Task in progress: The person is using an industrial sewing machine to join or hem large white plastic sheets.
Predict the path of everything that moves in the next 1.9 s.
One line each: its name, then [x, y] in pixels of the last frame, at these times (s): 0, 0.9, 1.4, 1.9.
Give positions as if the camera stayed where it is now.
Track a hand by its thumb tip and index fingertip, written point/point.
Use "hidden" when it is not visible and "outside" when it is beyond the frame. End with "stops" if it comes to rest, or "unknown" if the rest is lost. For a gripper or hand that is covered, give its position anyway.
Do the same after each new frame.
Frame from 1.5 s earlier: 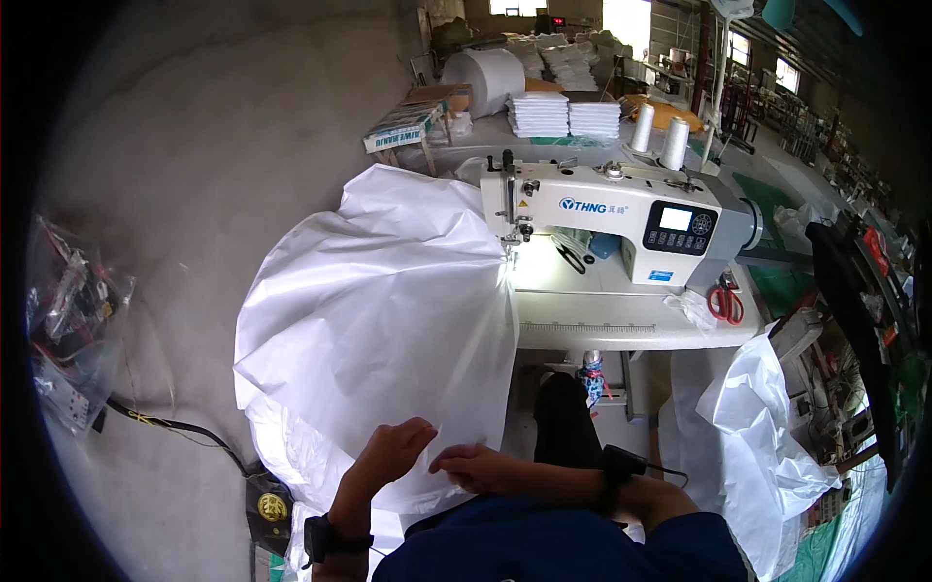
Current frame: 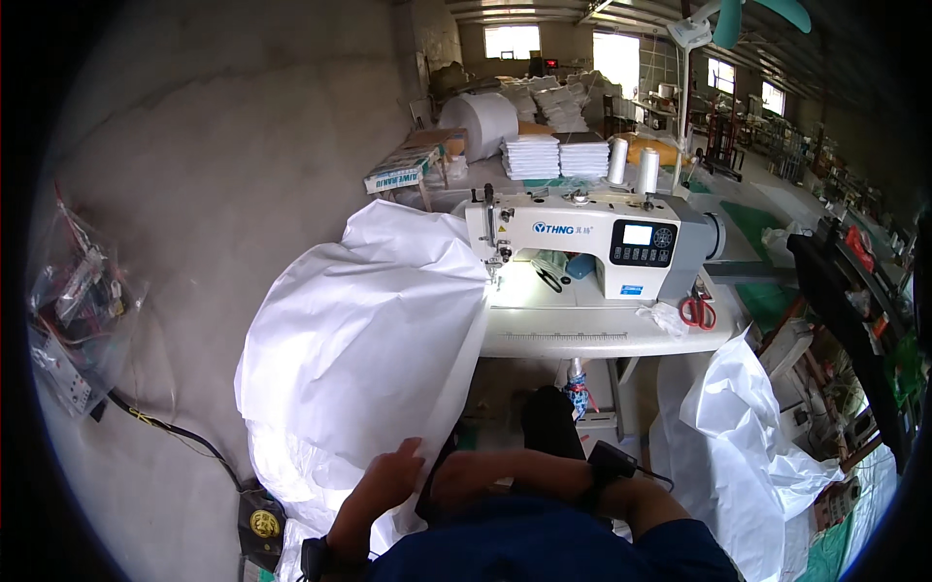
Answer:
large white plastic sheet: [364, 356] [375, 340] [377, 332] [386, 321]
left hand: [420, 465]/[417, 462] [466, 490]/[464, 490] [468, 456]/[467, 454] [484, 412]/[483, 413]
right hand: [440, 494]/[434, 495] [491, 323]/[499, 314] [493, 348]/[502, 324] [491, 352]/[501, 331]

